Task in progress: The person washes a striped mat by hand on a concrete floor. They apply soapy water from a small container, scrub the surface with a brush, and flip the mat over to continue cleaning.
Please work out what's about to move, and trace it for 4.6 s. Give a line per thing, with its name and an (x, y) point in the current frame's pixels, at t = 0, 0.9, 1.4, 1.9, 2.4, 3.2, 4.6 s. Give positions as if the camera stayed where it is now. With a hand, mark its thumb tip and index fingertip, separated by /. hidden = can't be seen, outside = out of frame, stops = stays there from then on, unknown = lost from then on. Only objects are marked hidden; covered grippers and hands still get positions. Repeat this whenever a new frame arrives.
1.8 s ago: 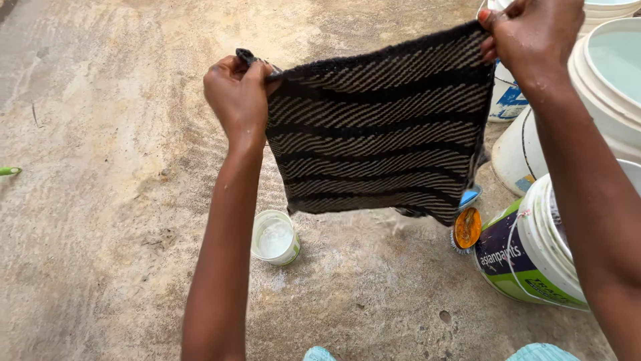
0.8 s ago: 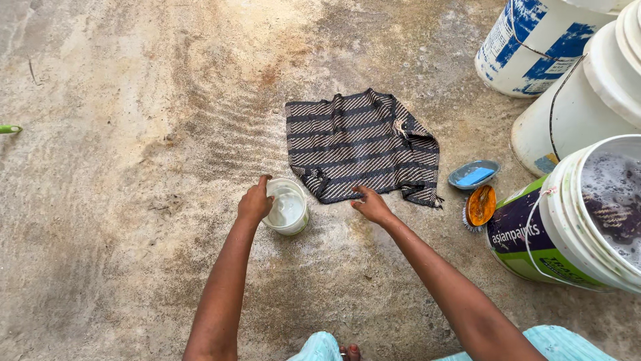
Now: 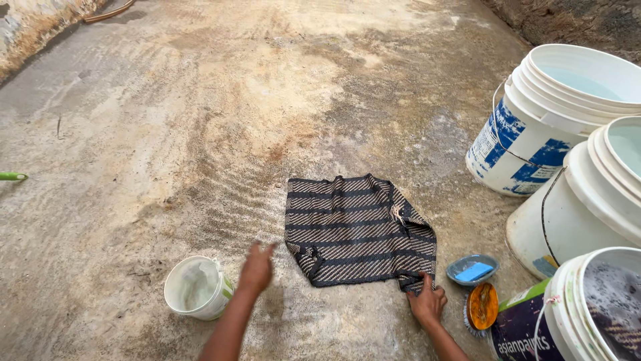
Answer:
black and beige striped mat: (358, 231) (370, 185) (351, 239) (354, 229) (360, 230) stops
grey-blue oval soap dish: (472, 270) (472, 270) (472, 270) (475, 258) (432, 284) (366, 306) outside
blue soap bar: (474, 272) (474, 272) (474, 272) (473, 263) (431, 280) (363, 306) (475, 290)
left hand: (265, 256)/(277, 244) (271, 157)/(267, 152) (247, 289)/(245, 284) (282, 289)/(266, 270) (274, 284)/(261, 282) (272, 289)/(270, 286) (270, 293)/(266, 289)
right hand: (409, 292)/(424, 270) (484, 162)/(480, 163) (489, 237)/(486, 223) (460, 274)/(465, 262) (443, 291)/(440, 282) (369, 327)/(364, 285) (459, 287)/(465, 282)

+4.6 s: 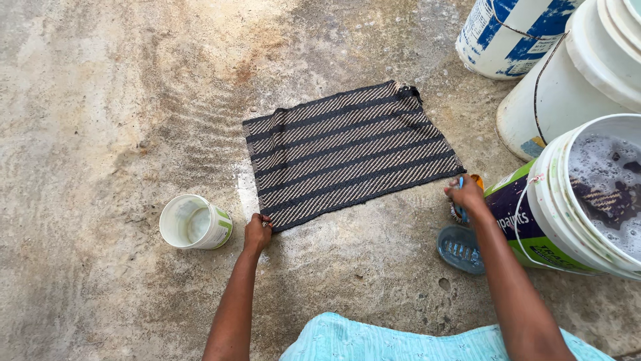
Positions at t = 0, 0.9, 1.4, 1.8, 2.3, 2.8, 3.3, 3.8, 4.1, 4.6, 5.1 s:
black and beige striped mat: (349, 153) (351, 154) (350, 170) (351, 167) (359, 172) (360, 174) (359, 171) (364, 166) stops
blue soap bar: (462, 188) (446, 185) (427, 200) (398, 210) (398, 214) (395, 217) (393, 214) (403, 212) (370, 210) (357, 183) (299, 202)
left hand: (270, 224)/(265, 221) (270, 227)/(269, 224) (264, 242)/(262, 236) (290, 251)/(287, 240) (289, 265)/(284, 245) (299, 266)/(291, 247) (301, 261)/(292, 244) (290, 256)/(284, 234) (289, 254)/(281, 238) (269, 255)/(278, 243) (302, 232)/(289, 211)
right hand: (447, 191)/(453, 185) (444, 163)/(451, 157) (422, 183)/(432, 177) (391, 190)/(399, 185) (391, 196)/(403, 188) (388, 199)/(399, 186) (386, 198)/(399, 183) (399, 198)/(403, 188) (362, 207)/(370, 193) (362, 189)/(365, 176) (315, 209)/(292, 199)

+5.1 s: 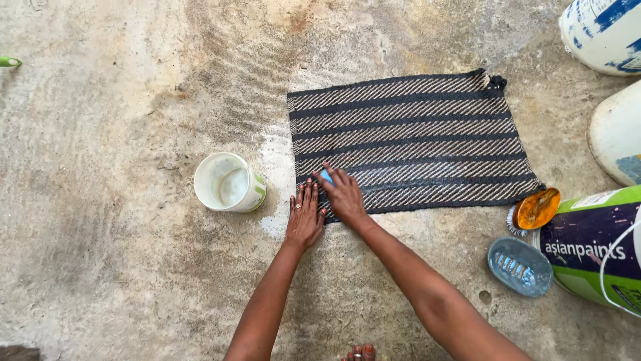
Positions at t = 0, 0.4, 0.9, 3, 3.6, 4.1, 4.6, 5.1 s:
blue soap bar: (327, 178) (481, 142) (324, 136) (322, 111) (332, 149) (425, 148) (396, 157) (318, 119)
left hand: (325, 207)/(314, 183) (330, 182)/(316, 161) (334, 182)/(312, 161) (333, 187)/(312, 166) (334, 182)/(311, 159) (319, 223)/(304, 196) (314, 223)/(297, 199) (314, 224)/(297, 200)
right hand: (342, 184)/(319, 171) (473, 142)/(481, 130) (328, 143)/(313, 133) (332, 116)/(318, 112) (343, 151)/(331, 140) (420, 155)/(420, 139) (390, 148)/(390, 142) (311, 128)/(309, 110)

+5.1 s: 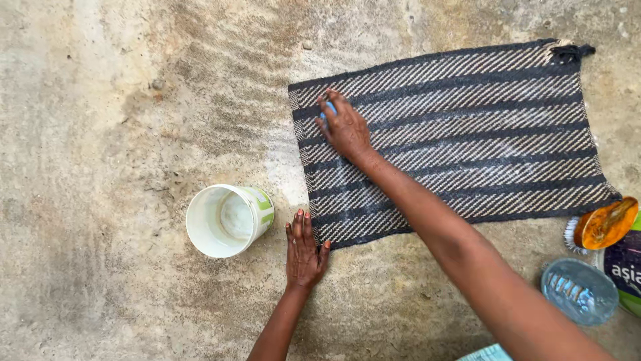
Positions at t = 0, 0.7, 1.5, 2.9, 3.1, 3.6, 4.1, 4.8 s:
small white and green plastic container: (227, 220) (227, 220) (227, 220) (225, 209) (232, 207) (250, 199) (231, 212) (231, 212)
blue soap bar: (327, 110) (389, 139) (453, 170) (588, 293) stops
orange scrub brush: (605, 225) (605, 225) (605, 225) (605, 225) (605, 225) (605, 225) (605, 225) (626, 228)
left hand: (328, 241)/(306, 214) (324, 240)/(311, 212) (323, 235)/(314, 203) (256, 220)/(235, 189) (252, 215)/(249, 188) (255, 224)/(274, 201) (293, 263)/(308, 236) (338, 269)/(321, 228)
right hand: (318, 125)/(316, 102) (374, 85)/(369, 68) (446, 170)/(446, 160) (550, 226)/(543, 225) (538, 167)/(525, 182) (318, 169)/(322, 167) (429, 167)/(456, 136) (552, 181)/(610, 154)

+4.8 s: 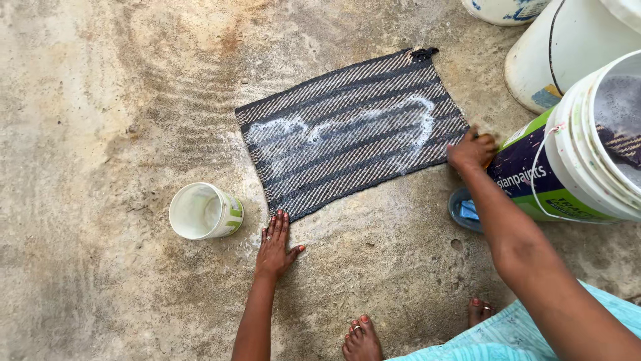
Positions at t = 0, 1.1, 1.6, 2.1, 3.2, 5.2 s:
orange scrub brush: (485, 151) (324, 146) (367, 138) (287, 196) (294, 203) (327, 171)
right hand: (444, 144)/(470, 117) (322, 165)/(321, 135) (365, 142)/(364, 139) (298, 191)/(290, 186) (300, 209)/(290, 190) (331, 170)/(326, 163)

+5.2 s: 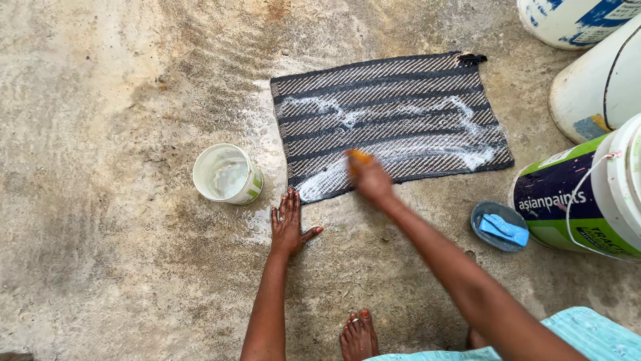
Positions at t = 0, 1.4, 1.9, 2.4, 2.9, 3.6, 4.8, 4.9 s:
orange scrub brush: (359, 160) (341, 121) (369, 112) (334, 151) (502, 141) (491, 140) (490, 144) (495, 137)
left hand: (323, 230)/(295, 194) (327, 230)/(299, 194) (324, 230)/(297, 195) (323, 229)/(296, 195) (323, 232)/(296, 196) (324, 229)/(296, 193) (297, 186)/(285, 182) (293, 188)/(287, 178)
right hand: (356, 163)/(352, 155) (330, 131)/(322, 117) (361, 123)/(357, 107) (330, 154)/(329, 157) (477, 140)/(497, 122) (467, 143)/(487, 124) (472, 144)/(518, 136) (476, 143)/(523, 133)

